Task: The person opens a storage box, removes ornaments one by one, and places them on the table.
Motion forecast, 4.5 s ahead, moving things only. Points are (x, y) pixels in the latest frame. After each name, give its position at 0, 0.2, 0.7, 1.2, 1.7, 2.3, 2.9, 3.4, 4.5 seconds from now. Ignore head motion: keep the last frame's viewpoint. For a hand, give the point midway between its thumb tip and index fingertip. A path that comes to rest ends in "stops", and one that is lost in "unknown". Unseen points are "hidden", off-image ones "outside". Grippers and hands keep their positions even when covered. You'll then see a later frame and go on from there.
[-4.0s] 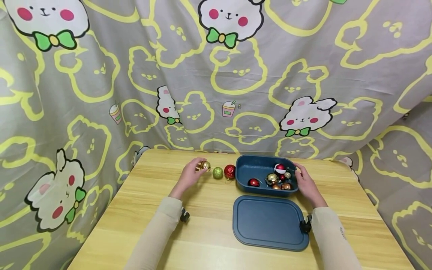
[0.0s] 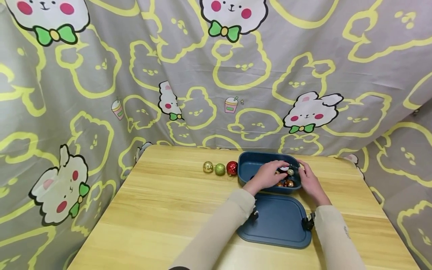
left hand: (290, 170) (293, 174) (291, 177) (286, 179) (285, 179) (284, 179) (287, 178) (286, 179) (287, 173)

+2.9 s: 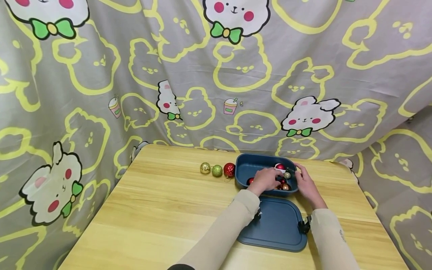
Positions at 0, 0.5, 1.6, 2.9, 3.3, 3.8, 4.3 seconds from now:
small dark red ball ornament: (278, 179) (279, 178) (278, 174) (279, 167) (276, 167) (260, 164) (236, 160)
left hand: (284, 181) (283, 181) (285, 176) (285, 168) (280, 168) (265, 166) (239, 161)

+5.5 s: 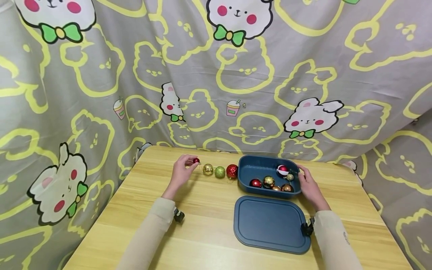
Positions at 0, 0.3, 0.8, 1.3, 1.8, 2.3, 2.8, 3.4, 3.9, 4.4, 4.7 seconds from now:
small dark red ball ornament: (196, 160) (194, 163) (196, 166) (197, 168) (198, 169) stops
left hand: (197, 161) (195, 163) (197, 166) (198, 168) (198, 169) (197, 168) (192, 160) (218, 157) (266, 165) (292, 173) (294, 176)

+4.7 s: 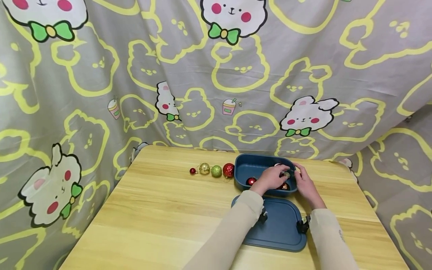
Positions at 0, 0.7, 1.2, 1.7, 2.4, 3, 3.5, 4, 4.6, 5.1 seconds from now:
small pale gold ball ornament: (286, 175) (285, 177) (283, 181) (281, 180) (281, 175) (282, 168) (280, 164) (281, 165) (267, 163) (255, 162)
left hand: (290, 174) (291, 178) (286, 181) (284, 183) (286, 176) (286, 168) (284, 166) (285, 166) (270, 165) (258, 164)

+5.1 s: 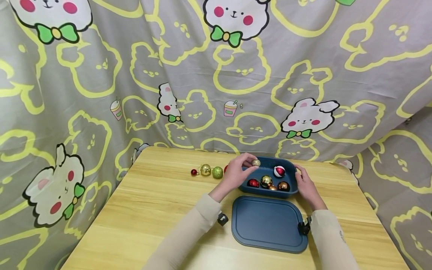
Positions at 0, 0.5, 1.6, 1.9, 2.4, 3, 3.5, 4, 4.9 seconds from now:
small pale gold ball ornament: (256, 163) (239, 163) (197, 166) (188, 165) (186, 167) (187, 169) stops
left hand: (259, 165) (241, 164) (198, 168) (189, 167) stops

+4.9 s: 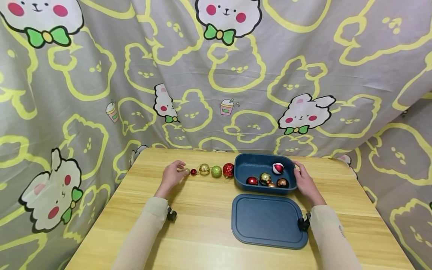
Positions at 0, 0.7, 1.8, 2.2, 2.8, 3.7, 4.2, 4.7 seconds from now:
smooth red ball ornament: (252, 181) (252, 181) (252, 181) (255, 180) (256, 179) (259, 173) (257, 171) (248, 169)
left hand: (186, 169) (215, 165) (259, 177) (259, 182) (260, 182) (264, 174) (262, 173) (253, 170)

